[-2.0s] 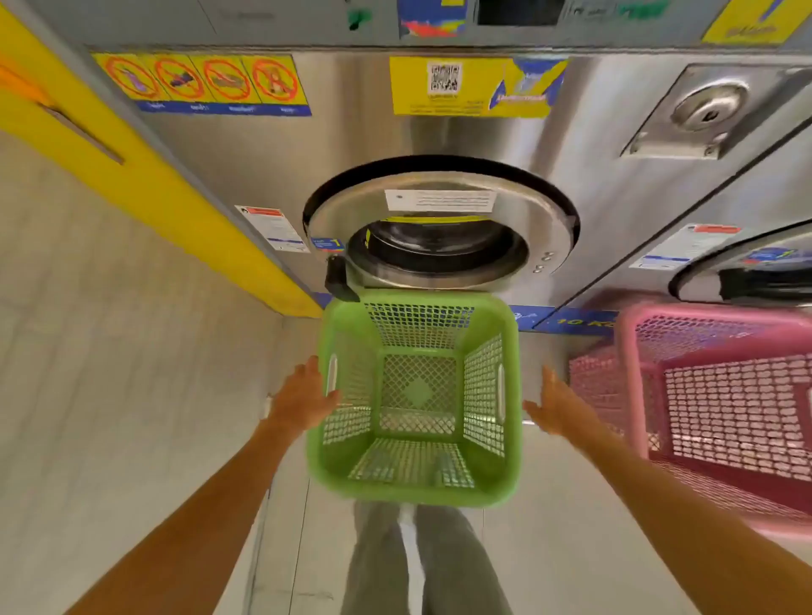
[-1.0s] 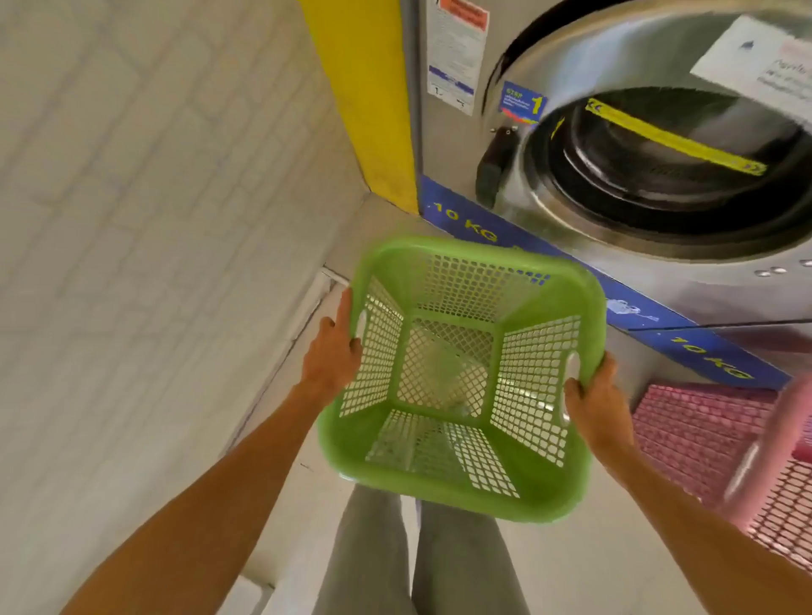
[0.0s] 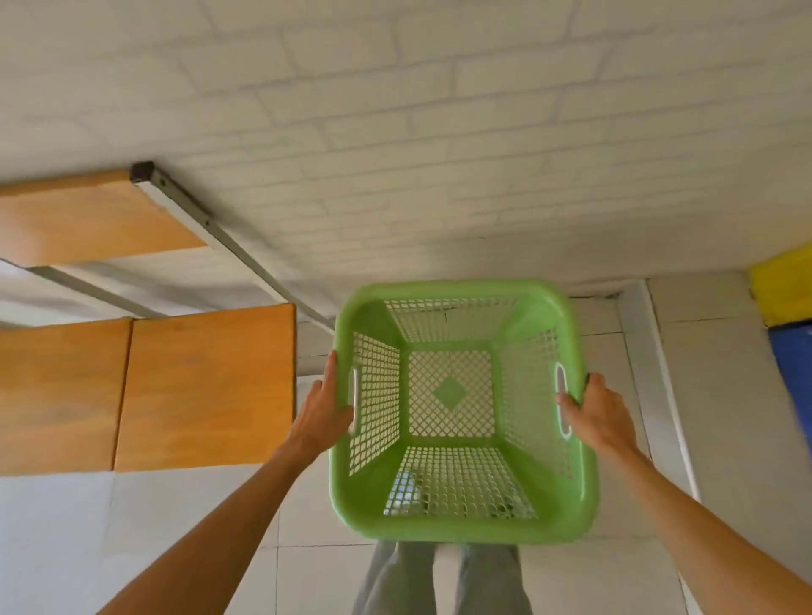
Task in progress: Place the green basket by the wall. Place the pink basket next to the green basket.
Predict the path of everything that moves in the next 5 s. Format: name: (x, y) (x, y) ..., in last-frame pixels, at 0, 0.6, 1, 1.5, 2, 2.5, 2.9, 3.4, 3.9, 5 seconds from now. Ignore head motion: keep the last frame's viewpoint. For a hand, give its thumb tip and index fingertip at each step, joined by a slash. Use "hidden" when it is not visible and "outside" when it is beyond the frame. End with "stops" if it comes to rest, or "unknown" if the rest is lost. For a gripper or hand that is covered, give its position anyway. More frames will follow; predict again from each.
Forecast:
green laundry basket: (459, 408) (408, 381) (403, 374) (407, 374) (411, 348) stops
pink laundry basket: outside outside outside outside outside outside outside outside outside (716, 596)
left hand: (344, 412)/(333, 348) (309, 389)/(304, 345) (310, 379)/(302, 341) (327, 393)/(316, 354) (352, 414)/(311, 345) outside/(729, 580) outside outside outside outside/(726, 565)
right hand: (560, 394)/(581, 392) (491, 372)/(495, 359) (481, 360)/(486, 353) (474, 368)/(492, 343) (549, 422)/(585, 394) outside outside outside outside outside

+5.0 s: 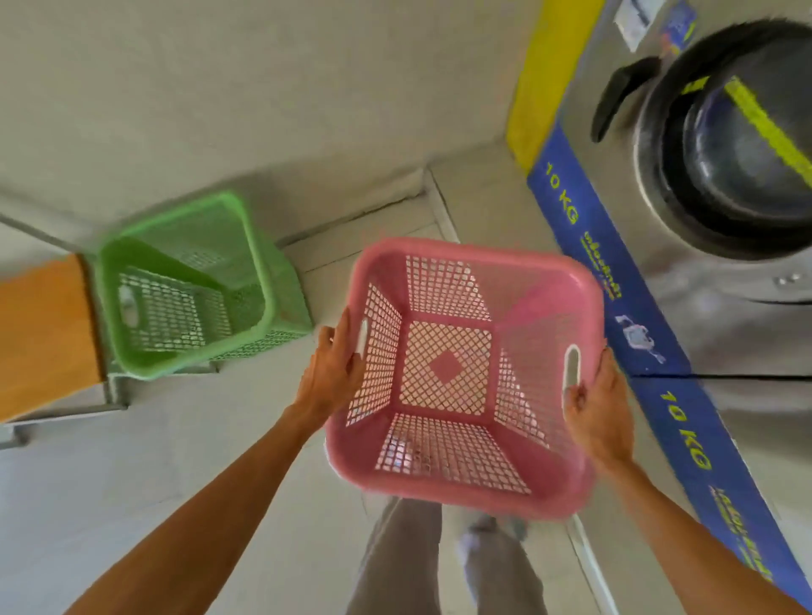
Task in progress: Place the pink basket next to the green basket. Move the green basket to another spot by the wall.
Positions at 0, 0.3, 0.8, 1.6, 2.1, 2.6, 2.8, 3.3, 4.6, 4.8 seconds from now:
green laundry basket: (200, 287) (200, 287) (200, 287) (200, 287) (200, 287) (214, 289) (220, 289) (172, 302) outside outside
pink laundry basket: (464, 375) (397, 307) (374, 235) (375, 227) (385, 221) (385, 221) (385, 221) (385, 221) hidden hidden
left hand: (359, 351)/(345, 305) (283, 319)/(264, 275) (279, 258)/(263, 219) (302, 244)/(281, 212) (194, 258)/(163, 238) (117, 305)/(88, 286) (119, 305)/(96, 283) (30, 333)/(9, 299) outside outside
right hand: (573, 379)/(609, 351) (493, 286)/(508, 245) (447, 202)/(451, 166) (423, 197)/(426, 173) (292, 211)/(300, 179) (235, 256)/(257, 233) (256, 258)/(264, 237) (218, 250)/(229, 214) outside outside

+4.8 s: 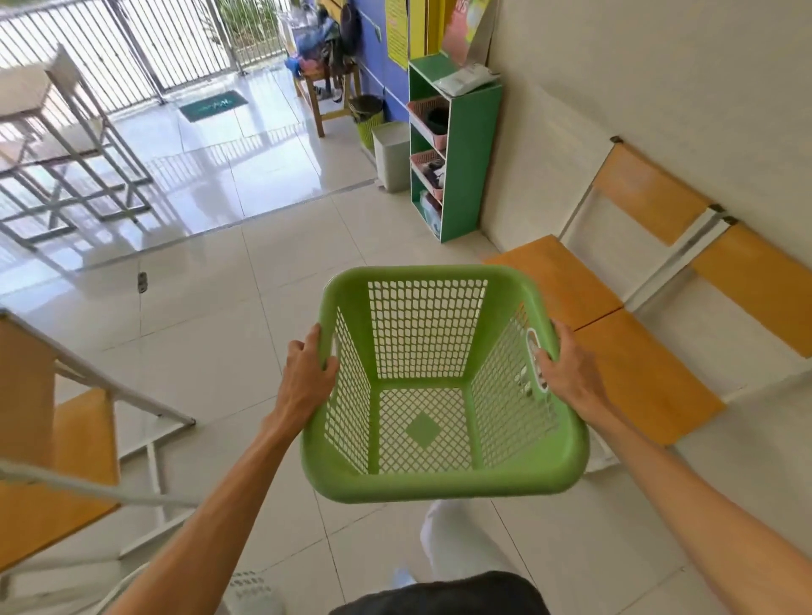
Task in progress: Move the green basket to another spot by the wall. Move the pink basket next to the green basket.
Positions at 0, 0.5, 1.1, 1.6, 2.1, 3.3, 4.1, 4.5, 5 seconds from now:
green laundry basket: (440, 384) (428, 254) (442, 177) (476, 168) (478, 212) (495, 229) stops
left hand: (335, 355)/(318, 321) (353, 225)/(342, 202) (396, 141)/(397, 121) (446, 128)/(462, 115) (451, 175)/(468, 171) (482, 145)/(490, 142) (599, 200)/(637, 206) (691, 282)/(742, 292) outside
right hand: (534, 344)/(547, 323) (498, 223)/(511, 212) (501, 176)/(509, 182) (515, 184)/(520, 189) (498, 237)/(499, 238) (516, 171)/(514, 181) (549, 299)/(551, 334) (638, 428)/(647, 482) outside

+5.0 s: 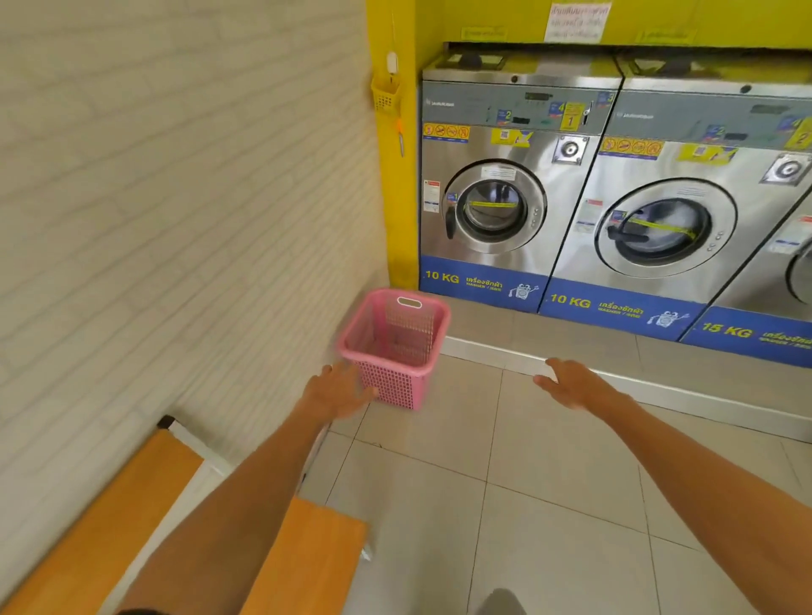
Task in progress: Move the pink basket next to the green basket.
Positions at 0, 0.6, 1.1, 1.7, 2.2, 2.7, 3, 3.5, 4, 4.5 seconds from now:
pink laundry basket: (395, 346) (395, 346) (395, 346) (395, 346) (394, 346) (402, 324) (407, 354) (466, 562) outside outside
left hand: (375, 390)/(356, 366) (423, 286)/(398, 287) (419, 285)/(391, 283) (413, 296)/(390, 306) (397, 346)/(374, 356) (392, 320)/(375, 330) (439, 355)/(420, 374) (663, 602)/outside outside unknown
right hand: (537, 378)/(551, 363) (499, 265)/(502, 258) (447, 251)/(441, 243) (428, 268)/(419, 264) (416, 301)/(409, 297) (397, 261)/(386, 256) (380, 273)/(360, 273) (409, 441)/(380, 457) outside unknown

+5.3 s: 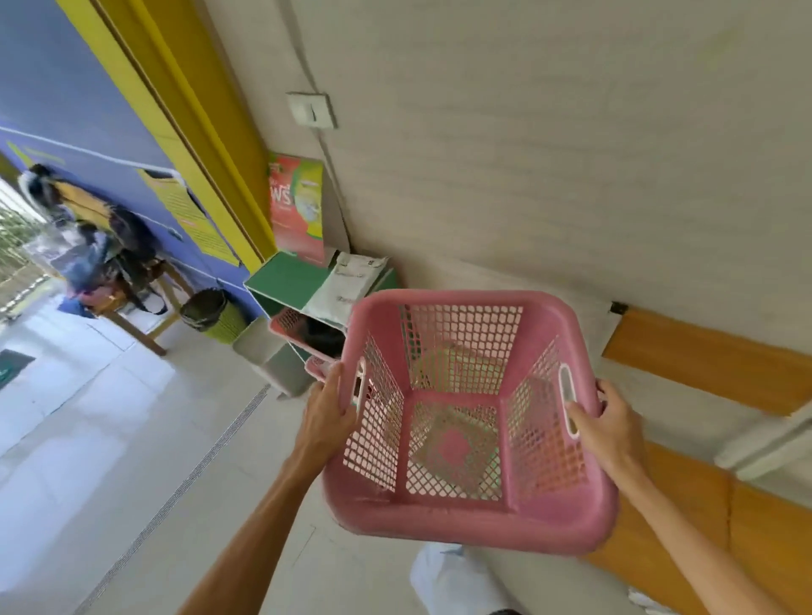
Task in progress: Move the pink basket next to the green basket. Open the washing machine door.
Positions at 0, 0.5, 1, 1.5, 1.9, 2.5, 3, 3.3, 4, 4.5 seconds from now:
pink laundry basket: (468, 421) (460, 389) (459, 399) (458, 429) (459, 435) (461, 439) (461, 439) (461, 439) hidden hidden
left hand: (350, 408)/(346, 365) (374, 343)/(372, 307) (383, 339)/(391, 315) (399, 383)/(403, 359) (400, 395)/(405, 370) (423, 365)/(429, 346) (586, 481)/(614, 446) outside unknown
right hand: (568, 404)/(580, 387) (541, 378)/(553, 368) (522, 401)/(537, 398) (516, 439)/(524, 440) (509, 449)/(523, 440) (489, 411)/(517, 421) outside unknown

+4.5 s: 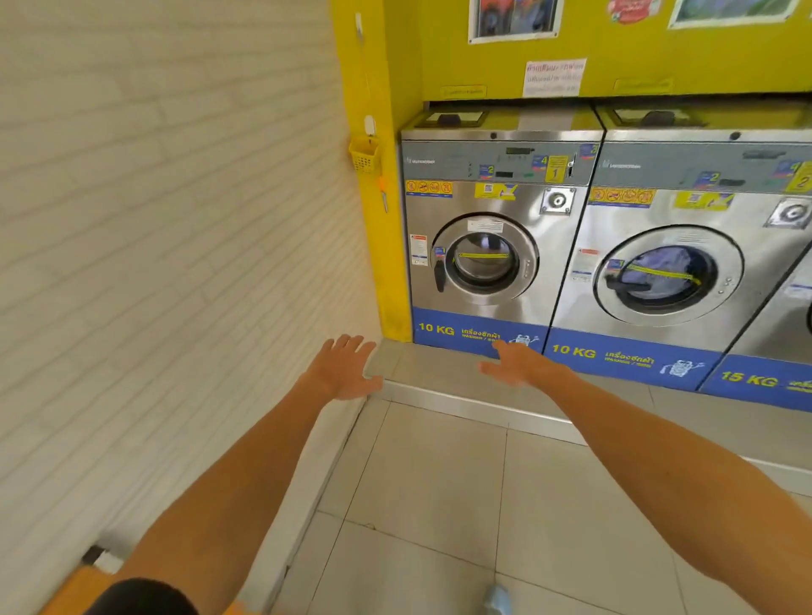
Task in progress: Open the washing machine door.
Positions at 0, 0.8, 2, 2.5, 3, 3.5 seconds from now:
round steel washing machine door: (483, 259) (483, 259) (489, 260) (484, 268) (504, 290) (522, 296)
left hand: (380, 376)/(372, 340) (392, 239)/(391, 222) (418, 224)/(434, 216) (416, 228)/(434, 218) (431, 234)/(436, 219) (444, 232)/(444, 217)
right hand: (480, 366)/(497, 347) (440, 251)/(453, 256) (442, 259)/(442, 264) (438, 279)/(447, 281) (477, 312)/(481, 310) (513, 323)/(520, 319)

